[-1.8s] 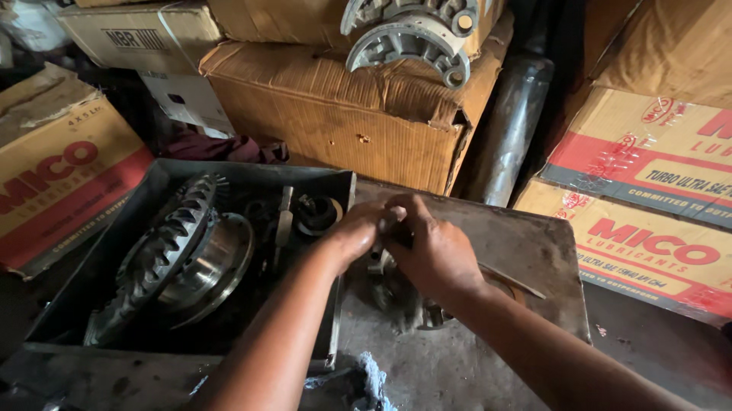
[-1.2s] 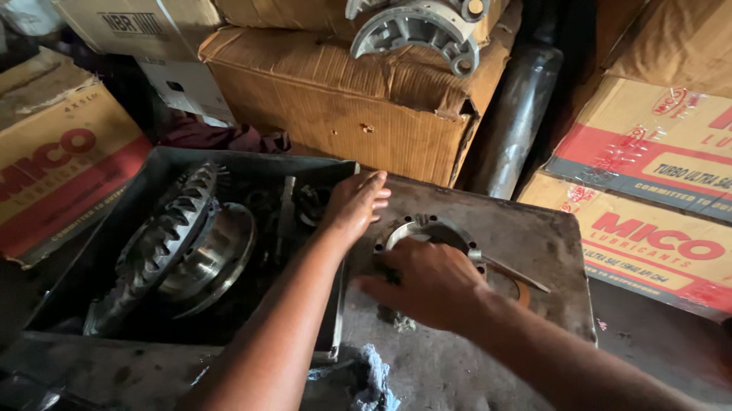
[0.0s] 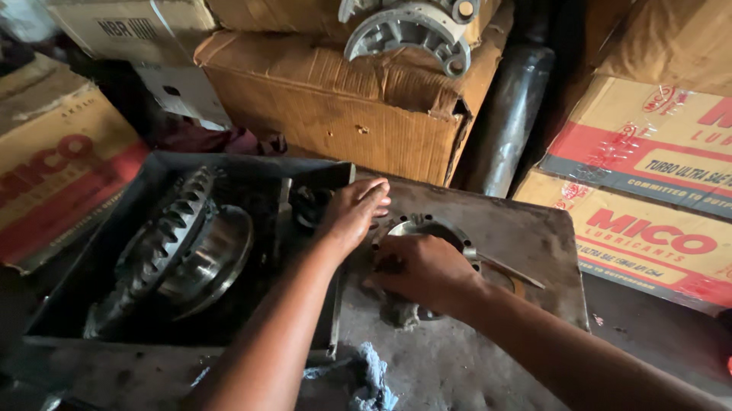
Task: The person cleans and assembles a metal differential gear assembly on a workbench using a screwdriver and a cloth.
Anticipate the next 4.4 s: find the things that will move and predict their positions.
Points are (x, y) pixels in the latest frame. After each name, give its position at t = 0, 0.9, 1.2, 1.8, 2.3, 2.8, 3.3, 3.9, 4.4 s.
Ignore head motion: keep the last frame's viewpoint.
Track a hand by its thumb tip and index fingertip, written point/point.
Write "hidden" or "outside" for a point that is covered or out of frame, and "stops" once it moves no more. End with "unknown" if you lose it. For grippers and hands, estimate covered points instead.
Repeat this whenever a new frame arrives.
green-handled screwdriver: (507, 269) (507, 269) (507, 269) (515, 115) (470, 151) (439, 174) (448, 171) (446, 166) (448, 181)
greasy dark gray rag: (400, 306) (524, 202) (516, 243) (496, 256) stops
round steel differential case half: (426, 257) (431, 262) (434, 256) (430, 262) (428, 256) (433, 260) (432, 265) (444, 265) (442, 260)
left hand: (384, 186)/(387, 183) (412, 216)/(401, 204) (413, 226)/(402, 210) (407, 224)/(399, 211) (409, 224)/(408, 210) (428, 211)/(424, 209) (423, 217)/(423, 208) stops
right hand: (371, 285)/(378, 264) (526, 186)/(529, 185) (503, 229)/(506, 226) (517, 157)/(507, 159) (454, 178)/(451, 176) (429, 197)/(433, 194) (432, 183)/(439, 159) (426, 177)/(428, 158) (431, 192)/(434, 187)

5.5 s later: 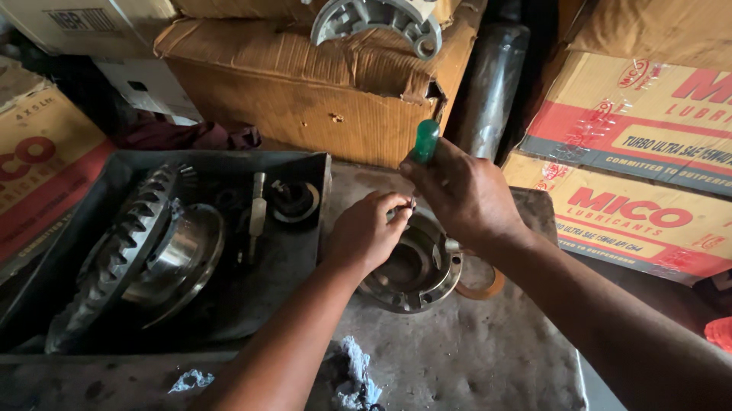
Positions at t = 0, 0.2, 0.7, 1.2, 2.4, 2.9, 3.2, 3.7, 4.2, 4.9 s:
green-handled screwdriver: (421, 160) (418, 165) (423, 160) (439, 137) (434, 147) (427, 161) (428, 155) (436, 135) (429, 148) (423, 145)
right hand: (407, 173)/(420, 166) (407, 177)/(420, 170) (409, 162)/(413, 161) (419, 143)/(425, 152) (425, 143)/(421, 152) (408, 156)/(418, 161) (407, 149)/(416, 156) (417, 140)/(418, 144) (410, 145)/(420, 155) (402, 149)/(417, 164)

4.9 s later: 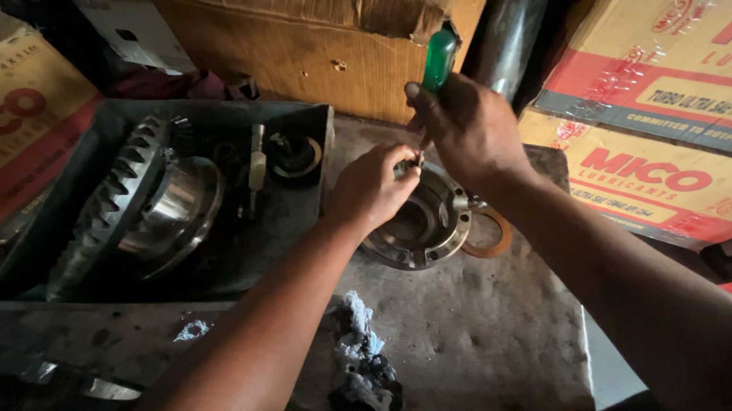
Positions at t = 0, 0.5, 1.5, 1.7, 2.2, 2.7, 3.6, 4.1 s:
green-handled screwdriver: (433, 87) (434, 84) (432, 95) (430, 90) (425, 92) (428, 93) (454, 58) (444, 78)
left hand: (417, 170)/(411, 157) (417, 171)/(412, 160) (418, 169)/(411, 156) (417, 169)/(410, 156) (413, 170)/(408, 157) (414, 169)/(407, 154) (404, 156)/(397, 154) (386, 153)/(390, 169)
right hand: (411, 90)/(425, 110) (408, 93)/(416, 107) (413, 103)/(425, 120) (408, 101)/(417, 109) (408, 101)/(430, 112) (409, 103)/(429, 111) (429, 64)/(426, 73) (420, 82)/(421, 83)

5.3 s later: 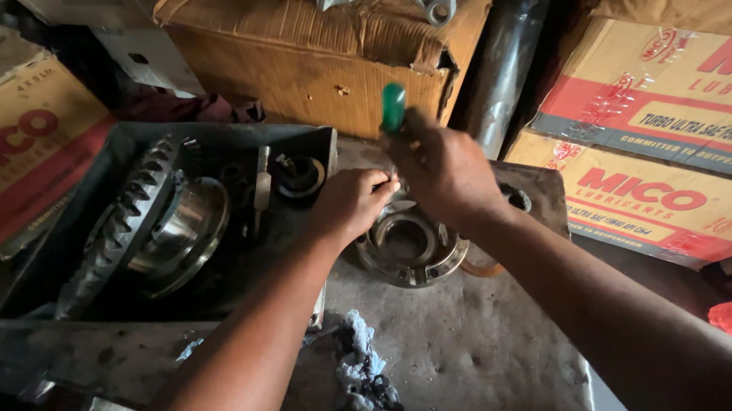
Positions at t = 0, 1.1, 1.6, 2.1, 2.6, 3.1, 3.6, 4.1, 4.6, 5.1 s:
green-handled screwdriver: (392, 126) (428, 62) (410, 92) (436, 80) (382, 110) (382, 110) (402, 96) (386, 110) (402, 119) (429, 94)
right hand: (385, 139)/(404, 135) (411, 55)/(414, 67) (394, 94)/(401, 109) (421, 78)/(421, 93) (370, 125)/(378, 110) (363, 114)/(378, 114) (381, 109)/(383, 122) (372, 119)/(385, 130) (379, 119)/(391, 137) (408, 91)/(399, 112)

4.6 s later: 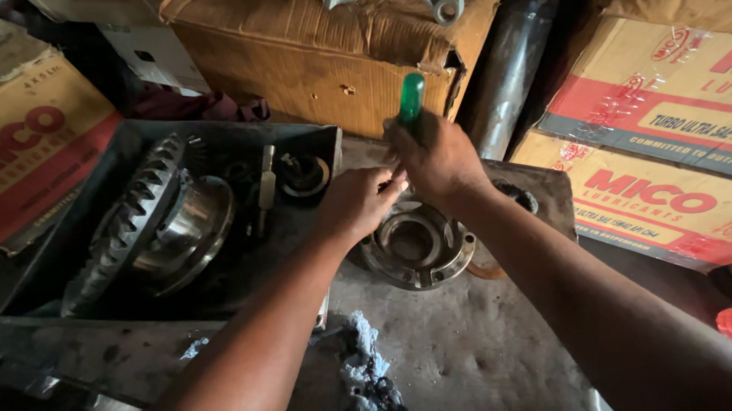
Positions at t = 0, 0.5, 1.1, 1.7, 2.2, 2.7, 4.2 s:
green-handled screwdriver: (408, 120) (436, 93) (442, 83) (434, 81) (431, 98) (424, 89) (410, 144)
right hand: (385, 120)/(397, 137) (414, 91)/(405, 112) (424, 81)/(415, 100) (410, 80)/(405, 105) (412, 92)/(408, 120) (398, 92)/(398, 115) (402, 122)/(408, 121)

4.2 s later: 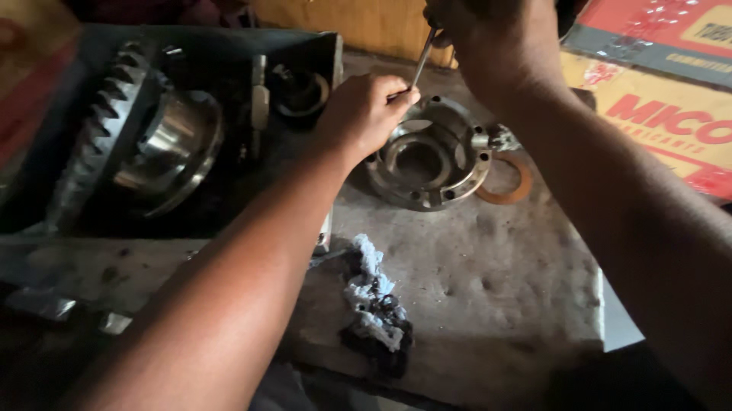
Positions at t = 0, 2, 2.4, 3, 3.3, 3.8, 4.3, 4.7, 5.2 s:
green-handled screwdriver: (432, 34) (407, 58) (409, 59) (408, 63) (408, 61) (409, 7) outside outside outside
left hand: (418, 93)/(409, 92) (418, 92)/(411, 90) (417, 88)/(403, 98) (418, 89)/(403, 99) (416, 88)/(401, 99) (415, 89)/(399, 102) (418, 89)/(406, 94) (415, 91)/(412, 87) (400, 98)/(403, 88)
right hand: outside/(432, 2) (420, 42)/(413, 33) (396, 18)/(407, 6) (400, 11)/(414, 7) (391, 12)/outside outside/(404, 3) outside outside outside

